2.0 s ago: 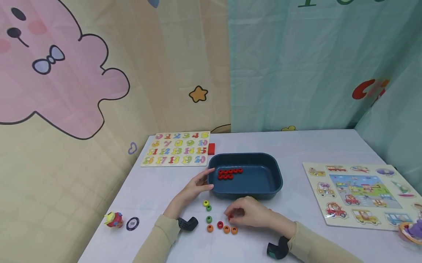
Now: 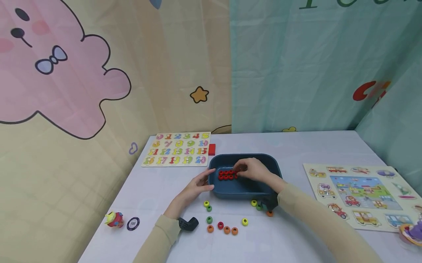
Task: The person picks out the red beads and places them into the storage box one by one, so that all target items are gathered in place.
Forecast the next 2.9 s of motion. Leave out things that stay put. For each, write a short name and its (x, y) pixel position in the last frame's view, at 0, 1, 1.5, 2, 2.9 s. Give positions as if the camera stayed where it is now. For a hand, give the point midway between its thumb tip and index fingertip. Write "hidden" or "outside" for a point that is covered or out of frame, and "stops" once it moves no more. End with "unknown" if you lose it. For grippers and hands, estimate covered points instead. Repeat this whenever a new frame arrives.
red bead: (221, 226) (221, 226) (220, 226) (224, 207) (242, 177)
right hand: (234, 172) (217, 224) (215, 229) (219, 210) (239, 176)

